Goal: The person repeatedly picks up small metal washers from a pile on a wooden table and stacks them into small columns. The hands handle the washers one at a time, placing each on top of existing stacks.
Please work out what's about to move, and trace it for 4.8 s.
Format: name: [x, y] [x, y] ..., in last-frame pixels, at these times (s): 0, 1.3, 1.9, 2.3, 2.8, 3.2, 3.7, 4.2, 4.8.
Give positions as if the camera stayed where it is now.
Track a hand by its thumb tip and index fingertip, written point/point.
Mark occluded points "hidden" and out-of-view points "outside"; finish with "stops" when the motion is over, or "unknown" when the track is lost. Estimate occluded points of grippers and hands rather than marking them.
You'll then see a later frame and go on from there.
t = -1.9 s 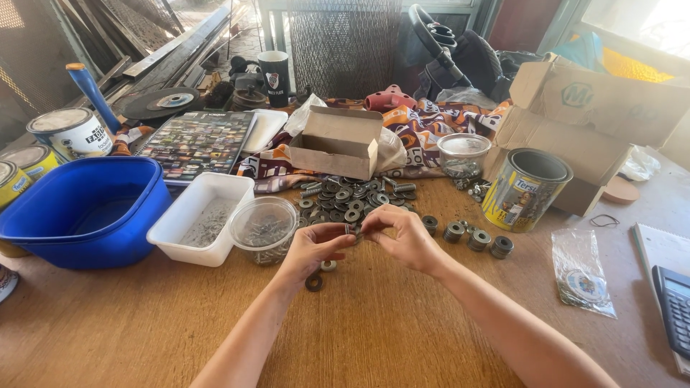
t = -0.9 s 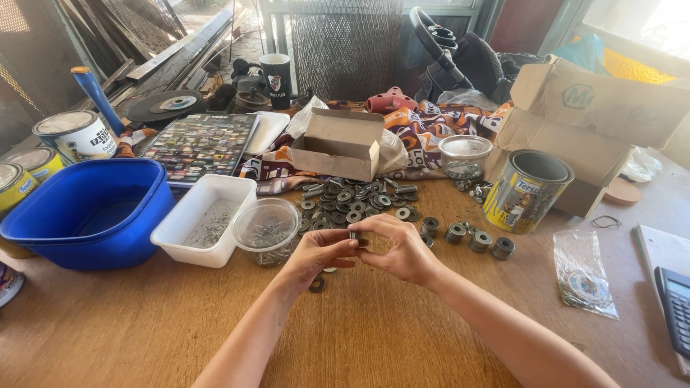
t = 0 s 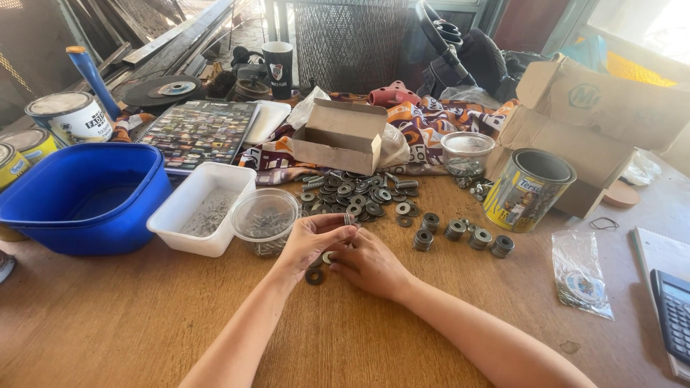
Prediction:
shiny metal washer: [329, 258] [354, 220] hidden hidden hidden hidden hidden hidden hidden
grey metal washer: [315, 262] [315, 262] [315, 262] [336, 255] [347, 247] [353, 238] [355, 220] hidden hidden
left hand: [354, 230]/[350, 217] [358, 227]/[352, 217] [353, 226]/[345, 212] [353, 226]/[346, 214] [353, 228]/[346, 215] [353, 228]/[346, 215] [352, 224]/[347, 216] [351, 223]/[348, 216] [360, 236]/[360, 229]
right hand: [330, 264]/[330, 256] [357, 232]/[356, 223] [330, 264]/[321, 260] [339, 261]/[343, 256] [353, 254]/[357, 252] [355, 249]/[356, 245] [355, 231]/[357, 222] [350, 241]/[356, 200] [348, 245]/[345, 222]

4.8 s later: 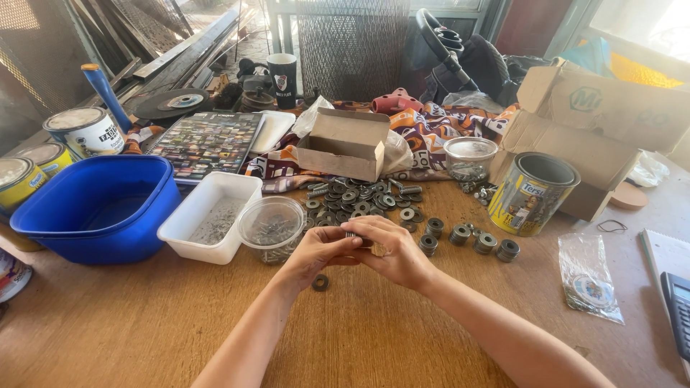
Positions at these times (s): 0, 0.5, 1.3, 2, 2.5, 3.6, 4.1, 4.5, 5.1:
stack of metal washers: [350, 234] [343, 227] [339, 223] [341, 226] [348, 228] [344, 227] stops
dark metal washer: [320, 282] [320, 282] [329, 279] [361, 229] hidden hidden hidden hidden hidden
left hand: [361, 242]/[361, 234] [358, 237]/[358, 226] [353, 232]/[354, 225] [359, 233]/[349, 222] [361, 233]/[359, 227] [358, 238]/[354, 224] stops
right hand: [349, 251]/[345, 227] [344, 259]/[355, 222] [330, 286]/[332, 281] [358, 238]/[364, 232] [357, 245]/[358, 233] [368, 233]/[365, 226] [352, 252]/[352, 244] [358, 247]/[357, 245] [366, 232]/[365, 232]

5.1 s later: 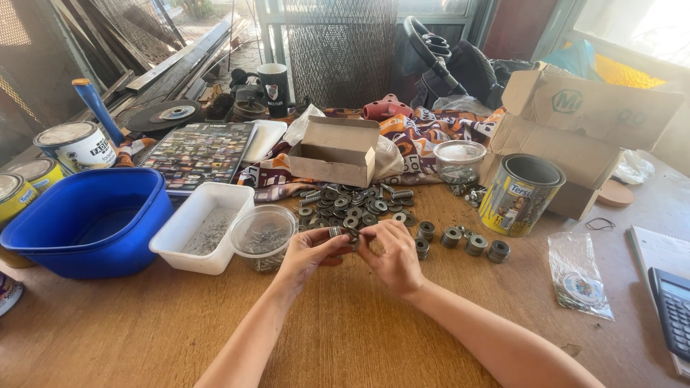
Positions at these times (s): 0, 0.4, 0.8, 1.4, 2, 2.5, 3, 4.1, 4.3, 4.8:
stack of metal washers: [335, 232] [341, 234] [340, 232] [347, 240] [344, 235] [342, 237] [344, 237] [347, 238] [340, 231] [339, 233]
left hand: [350, 238]/[346, 231] [353, 239]/[349, 234] [351, 239]/[348, 231] [359, 249]/[355, 239] [356, 246]/[352, 235] [355, 246]/[350, 236] [355, 246]/[351, 237] [356, 246]/[354, 239] [351, 238]/[347, 232] [349, 239]/[344, 233]
right hand: [360, 237]/[360, 237] [358, 243]/[358, 242] [354, 247]/[352, 241] [352, 256]/[348, 228] [371, 245]/[361, 240] [358, 249]/[357, 238] [357, 248]/[360, 242] [350, 257]/[345, 231] [352, 250]/[351, 223] [356, 255]/[356, 250]

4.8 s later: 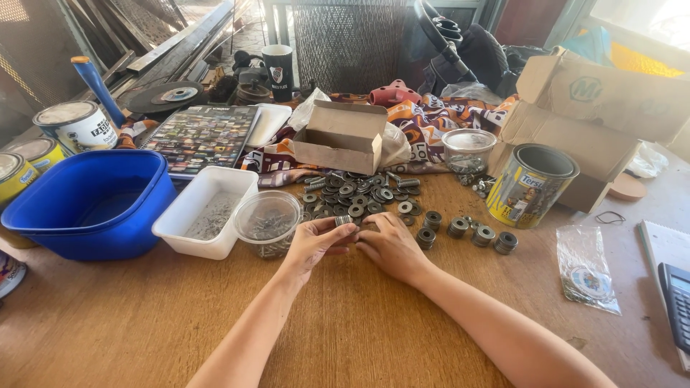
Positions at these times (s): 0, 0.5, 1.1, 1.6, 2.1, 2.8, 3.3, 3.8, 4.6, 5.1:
stack of metal washers: [344, 221] [343, 222] [347, 222] [346, 223] [339, 220] [337, 219] [342, 220] [360, 231] [366, 245] [366, 254]
left hand: [355, 228]/[349, 221] [355, 228]/[350, 222] [355, 227]/[355, 223] [353, 227]/[353, 222] [348, 227]/[348, 221] [349, 223]/[347, 219] [347, 222]/[349, 220] [359, 231]/[361, 239] [360, 224]/[376, 243] [338, 220]/[381, 243]
right hand: [361, 244]/[361, 238] [358, 238]/[359, 233] [357, 233]/[357, 205] [358, 236]/[350, 212] [339, 257]/[346, 243] [356, 221]/[359, 214] [351, 229]/[342, 202] [359, 249]/[347, 220] [363, 259]/[350, 242] [360, 271]/[352, 252]

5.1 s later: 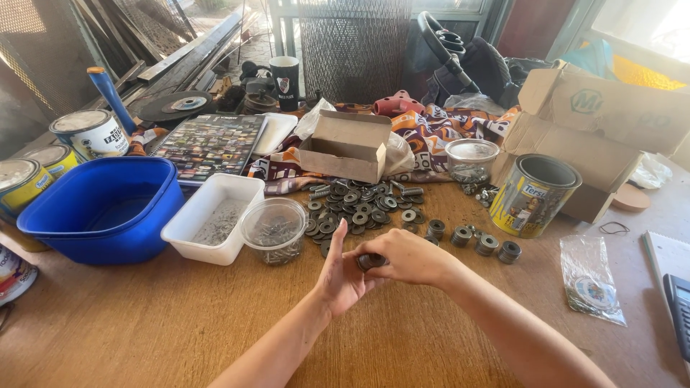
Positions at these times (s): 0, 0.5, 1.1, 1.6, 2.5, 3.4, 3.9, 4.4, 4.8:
stack of metal washers: [370, 261] [439, 244] [464, 256] stops
steel bolt: [412, 192] [412, 192] [412, 192] [412, 192] [412, 192] [412, 192] [408, 196] [407, 204] [405, 212]
left hand: [343, 227]/[385, 250] [375, 235]/[378, 240] [389, 255]/[370, 239] [383, 266]/[374, 247] [372, 272]/[371, 266] [350, 269]/[336, 238] [347, 264]/[336, 240] [347, 261]/[337, 242] [349, 256]/[343, 236]
right hand: [364, 278]/[356, 259] [435, 257]/[422, 239] [462, 268]/[450, 259] [460, 268]/[448, 259] [413, 232]/[408, 207] [348, 230]/[352, 218] [405, 209]/[416, 209] [381, 222]/[381, 225] [373, 241]/[371, 235]

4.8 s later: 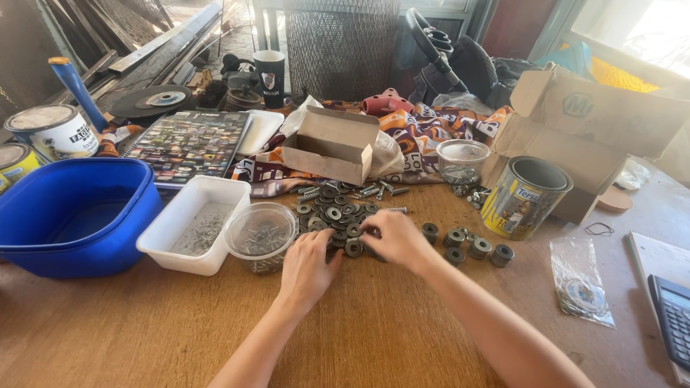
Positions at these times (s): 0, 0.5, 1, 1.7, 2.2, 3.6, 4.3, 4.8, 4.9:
left hand: [340, 253]/[333, 233] [344, 238]/[338, 225] [350, 232]/[345, 228] [351, 231]/[346, 221] [345, 225]/[344, 217] [352, 235]/[347, 223] [353, 236]/[350, 223] [351, 231]/[347, 222] [350, 230]/[347, 222]
right hand: [364, 238]/[361, 232] [344, 249]/[351, 233] [353, 242]/[340, 217] [371, 251]/[373, 237] [360, 234]/[359, 211] [383, 222]/[379, 207] [377, 236]/[372, 221] [358, 238]/[346, 200] [358, 240]/[346, 202]

